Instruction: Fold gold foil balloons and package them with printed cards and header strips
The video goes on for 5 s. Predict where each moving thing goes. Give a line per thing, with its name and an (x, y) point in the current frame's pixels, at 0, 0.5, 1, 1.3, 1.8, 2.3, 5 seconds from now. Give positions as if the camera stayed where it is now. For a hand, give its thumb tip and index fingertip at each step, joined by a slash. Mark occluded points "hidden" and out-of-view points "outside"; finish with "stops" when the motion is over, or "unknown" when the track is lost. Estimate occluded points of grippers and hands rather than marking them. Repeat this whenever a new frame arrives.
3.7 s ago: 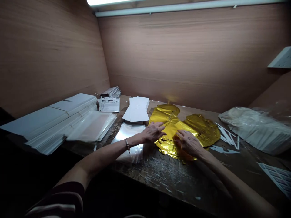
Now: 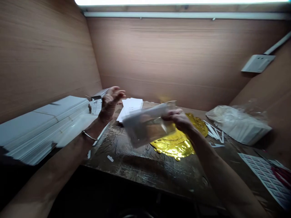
stack of clear plastic bags: (148, 124) (150, 118) (143, 120) (149, 130) (169, 120) (185, 110) (173, 108)
left hand: (124, 96)/(124, 93) (127, 121)/(140, 112) (140, 117)/(140, 115) (146, 125)/(147, 123) (163, 108)/(165, 111) (174, 122)/(173, 118) (170, 119)/(165, 116)
right hand: (163, 118)/(163, 115) (164, 121)/(167, 121) (163, 126)/(161, 124) (157, 129)/(157, 126) (175, 119)/(176, 119) (188, 110)/(191, 110) (172, 105)/(171, 106)

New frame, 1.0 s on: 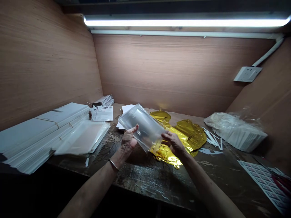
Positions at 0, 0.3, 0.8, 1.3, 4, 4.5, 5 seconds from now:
stack of clear plastic bags: (143, 127) (149, 137) (168, 127) (184, 116) (172, 114) (172, 116) hidden
left hand: (139, 124)/(140, 122) (146, 131)/(147, 130) (162, 115)/(164, 118) (173, 128)/(172, 124) (169, 125)/(165, 123) stops
right hand: (162, 133)/(160, 131) (156, 136)/(156, 133) (174, 126)/(174, 126) (187, 117)/(189, 117) (171, 112)/(170, 112) (175, 116)/(176, 116) unknown

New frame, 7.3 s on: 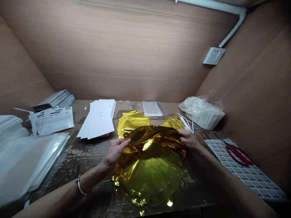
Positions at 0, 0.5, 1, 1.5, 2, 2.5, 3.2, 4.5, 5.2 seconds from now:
gold foil balloon: (151, 139) (135, 139) (132, 126) (129, 123) (125, 118) (127, 120) (127, 94) (151, 130) (143, 132)
left hand: (131, 142)/(134, 143) (129, 159)/(132, 160) (124, 113)/(123, 115) (126, 101)/(123, 107) (120, 94)/(117, 99) (122, 103)/(124, 103) (120, 70)/(120, 72) (129, 137)/(128, 138) (168, 157)/(163, 138)
right hand: (179, 136)/(171, 134) (136, 114)/(128, 110) (137, 134)/(137, 116) (133, 115)/(136, 110) (133, 113)/(135, 108) (132, 113)/(132, 110) (139, 112)/(145, 97) (183, 140)/(181, 142) (148, 130)/(145, 133)

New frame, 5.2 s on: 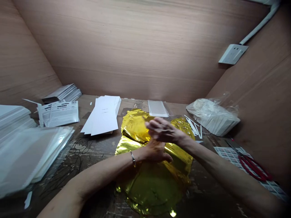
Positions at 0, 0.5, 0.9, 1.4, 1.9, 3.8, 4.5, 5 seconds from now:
gold foil balloon: (148, 132) (144, 134) (146, 138) (154, 136) (153, 135) (142, 130) (144, 130) (145, 120)
left hand: (174, 162)/(168, 141) (171, 156)/(166, 149) (161, 156)/(155, 156) (150, 160)/(150, 138) (148, 155)/(152, 135) (138, 130)/(137, 127) (143, 136)/(145, 135) (142, 126)/(142, 123)
right hand: (154, 131)/(151, 134) (143, 136)/(138, 138) (147, 135)/(142, 130) (157, 125)/(154, 121) (170, 140)/(161, 137) (144, 138)/(142, 128) (145, 143)/(143, 129) (153, 121)/(151, 123)

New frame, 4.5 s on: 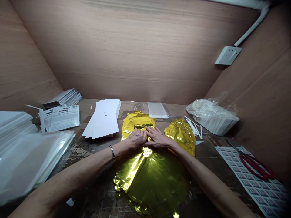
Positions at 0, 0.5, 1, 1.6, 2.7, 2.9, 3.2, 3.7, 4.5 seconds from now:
gold foil balloon: (145, 132) (145, 122) (147, 129) (145, 131) (145, 130) (145, 129) (145, 130) (144, 135) (146, 143)
left hand: (144, 138)/(145, 137) (142, 128)/(142, 125) (145, 128)/(142, 128) (139, 125)/(135, 125) (142, 135)/(142, 132) (142, 135)/(141, 132) (139, 134)/(140, 130) (133, 128)/(137, 127) (142, 134)/(141, 131)
right hand: (146, 145)/(143, 131) (153, 123)/(151, 125) (148, 126)/(150, 125) (148, 130)/(149, 127) (149, 129)/(151, 128) (149, 130)/(150, 127) (149, 131)/(150, 126) (154, 134)/(150, 134) (149, 130)/(145, 130)

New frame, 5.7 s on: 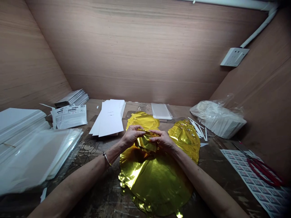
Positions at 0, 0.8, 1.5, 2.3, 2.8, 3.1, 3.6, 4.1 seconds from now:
gold foil balloon: (147, 140) (157, 125) (171, 127) (163, 137) (163, 136) (163, 142) stops
white folding printed card: (111, 117) (111, 115) (110, 113) (156, 141) (157, 135) (150, 131) (162, 137) (163, 139)
left hand: (147, 133)/(144, 133) (123, 128)/(124, 129) (122, 122)/(124, 124) (139, 123)/(137, 121) (145, 119)/(146, 118) (141, 121)/(142, 121) (156, 146)/(157, 140) (161, 151)/(155, 143)
right hand: (151, 139)/(149, 132) (161, 124)/(162, 122) (176, 126)/(179, 124) (166, 133)/(169, 132) (167, 134)/(170, 132) (167, 139)/(169, 137) (165, 135)/(164, 133) (169, 125)/(171, 131)

